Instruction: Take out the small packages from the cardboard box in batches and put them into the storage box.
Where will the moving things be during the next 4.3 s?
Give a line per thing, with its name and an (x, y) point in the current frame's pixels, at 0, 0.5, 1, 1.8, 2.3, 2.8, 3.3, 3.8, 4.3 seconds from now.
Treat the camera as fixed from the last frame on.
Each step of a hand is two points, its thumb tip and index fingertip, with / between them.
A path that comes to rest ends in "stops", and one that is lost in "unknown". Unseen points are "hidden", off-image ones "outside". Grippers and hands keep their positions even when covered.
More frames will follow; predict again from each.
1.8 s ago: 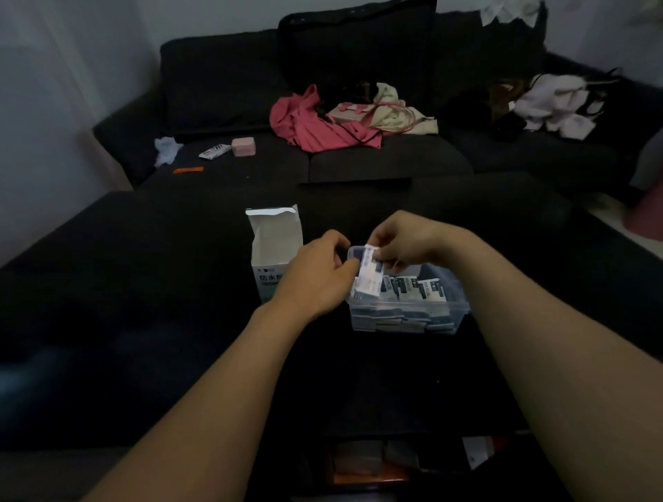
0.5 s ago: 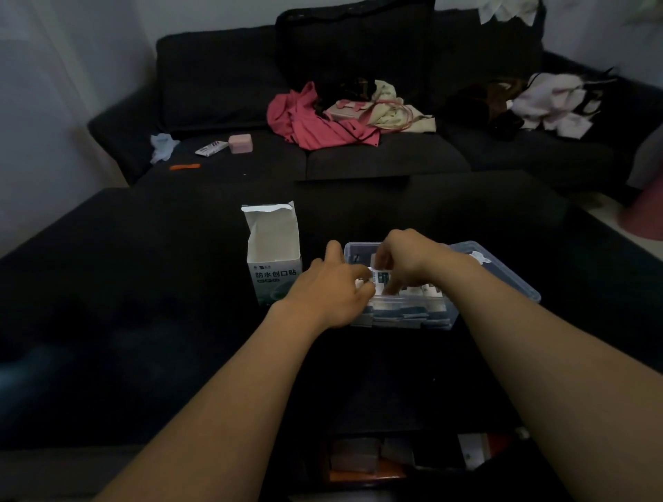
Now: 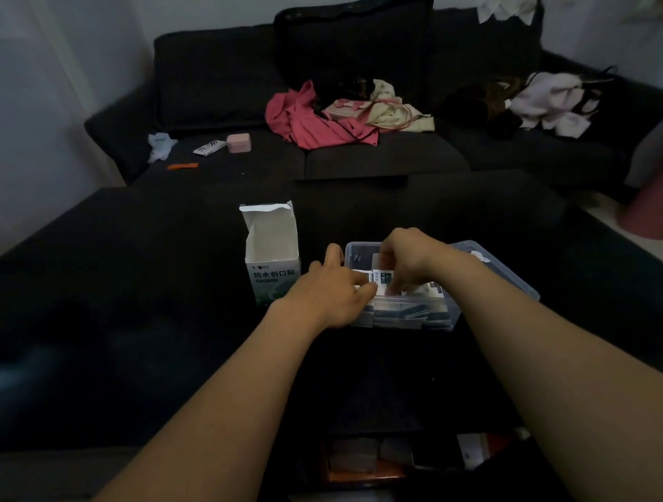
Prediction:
white and green cardboard box: (271, 256) (271, 256) (275, 225) (310, 229) (311, 234) (295, 231) (277, 256) stops
bunch of small bandage packets: (380, 282) (358, 284) stops
bunch of small bandage packets: hidden hidden hidden hidden hidden (302, 231) (329, 236) (340, 239) (385, 239)
left hand: (377, 283)/(371, 280) (268, 203)/(232, 187) (246, 237)/(270, 224) (290, 234)/(307, 229) (292, 238)/(308, 243) (264, 235)/(277, 250) (246, 220)/(234, 239) (327, 231)/(357, 242) (369, 230)/(393, 240)
right hand: (387, 291)/(382, 273) (320, 226)/(318, 214) (291, 259)/(285, 230) (299, 247)/(297, 251) (312, 251)/(312, 245) (325, 232)/(307, 209) (354, 240)/(338, 228) (353, 221)/(338, 206) (392, 216)/(371, 215)

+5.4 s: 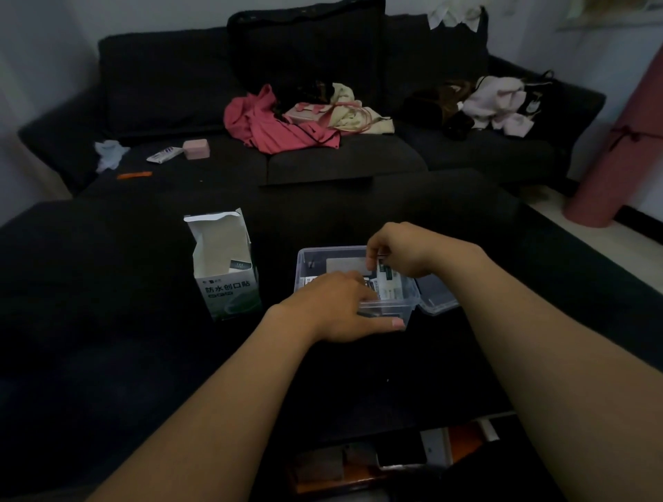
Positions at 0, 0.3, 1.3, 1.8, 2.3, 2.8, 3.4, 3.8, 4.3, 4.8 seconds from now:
white and green cardboard box: (225, 267) (225, 267) (225, 267) (229, 268) (212, 231) (223, 238) (223, 244) (220, 246) (234, 249) (234, 251)
left hand: (401, 321)/(367, 322) (400, 320)/(375, 316) (397, 302)/(386, 288) (221, 260)/(208, 273) (181, 244)/(176, 206) (191, 254)/(201, 220) (194, 259)/(215, 256) (193, 264)/(212, 270) (200, 264)/(216, 268) (201, 262)/(216, 262)
right hand: (389, 261)/(369, 267) (382, 268)/(369, 272) (374, 270)/(364, 261) (258, 269)/(216, 248) (243, 270)/(191, 222) (240, 283)/(194, 252) (241, 283)/(227, 261) (228, 282)/(225, 272) (235, 298)/(217, 257) (232, 298)/(219, 257)

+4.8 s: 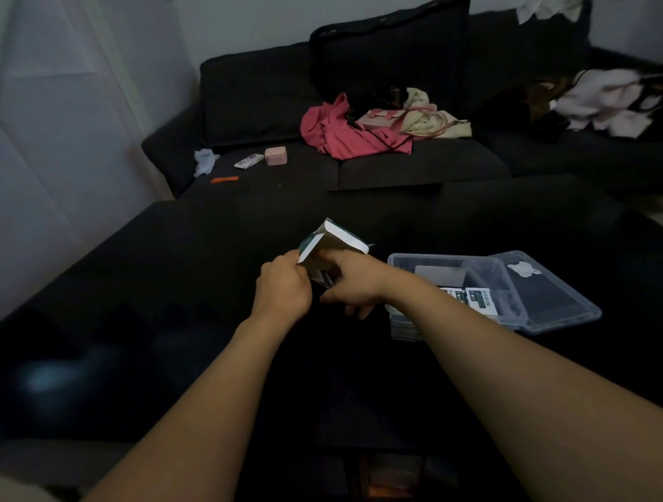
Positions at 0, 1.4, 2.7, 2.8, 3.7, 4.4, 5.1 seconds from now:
white and green cardboard box: (326, 252) (329, 253) (299, 252) (288, 251) stops
bunch of small bandage packets: hidden hidden (305, 256) (302, 246) (349, 248) (343, 256) (417, 254)
left hand: (299, 260)/(309, 261) (301, 261)/(314, 259) (264, 258)/(279, 250) (254, 261)/(265, 251) (259, 265)/(267, 282) (345, 240)/(324, 246) (386, 251)/(406, 261)
right hand: (324, 296)/(311, 257) (326, 296)/(318, 273) (312, 274)/(307, 264) (318, 259)/(311, 254) (375, 251)/(368, 257) (364, 269)/(349, 267) (415, 234)/(399, 229)

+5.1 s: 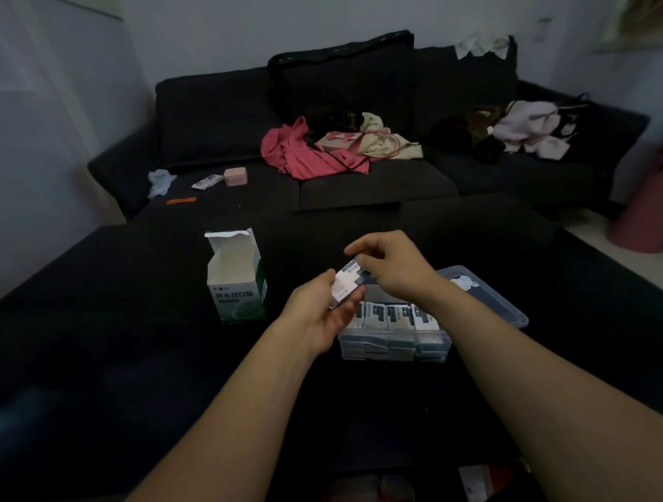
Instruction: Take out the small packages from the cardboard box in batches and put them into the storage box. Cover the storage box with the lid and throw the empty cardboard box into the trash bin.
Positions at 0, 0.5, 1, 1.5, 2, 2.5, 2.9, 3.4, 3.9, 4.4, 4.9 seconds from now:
clear plastic lid with white sticker: (480, 297) (480, 297) (480, 297) (480, 297) (480, 297) (480, 297) (480, 297) (472, 304) (443, 257) (361, 302) (367, 298)
bunch of small bandage packets: (348, 279) (389, 282) (406, 269) (442, 308) (438, 322) (434, 322) (419, 326) stops
left hand: (334, 273)/(352, 282) (350, 273)/(375, 283) (377, 258)/(387, 267) (422, 361)/(410, 308) (402, 351)/(403, 329) (401, 346)/(403, 329) (417, 327)/(403, 319) (347, 302)/(337, 302) (326, 297)/(322, 308) (312, 278)/(315, 302) (318, 294)/(317, 301)
right hand: (360, 256)/(346, 251) (379, 250)/(360, 245) (388, 237)/(365, 229) (429, 273)/(408, 285) (421, 299)/(407, 308) (425, 310)/(399, 304) (416, 276)/(399, 264) (439, 315)/(483, 294) (428, 283)/(465, 246) (385, 336)/(363, 274) (392, 331)/(366, 273)

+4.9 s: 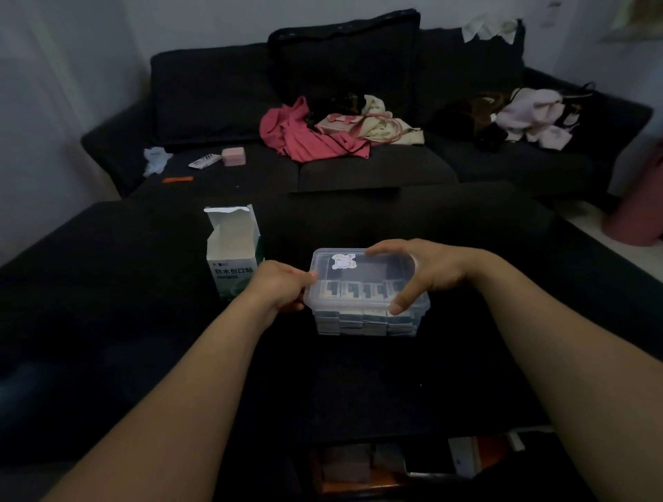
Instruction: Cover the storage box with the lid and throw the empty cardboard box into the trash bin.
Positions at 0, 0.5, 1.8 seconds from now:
white and green cardboard box: (234, 253) (234, 253) (105, 302)
clear plastic lid with white sticker: (365, 279) (352, 271) (352, 271)
left hand: (316, 272)/(315, 279) (321, 278)/(299, 282) (50, 372)/outside
right hand: (389, 309)/(365, 253) (384, 251)/(397, 227) (108, 319)/(121, 326)

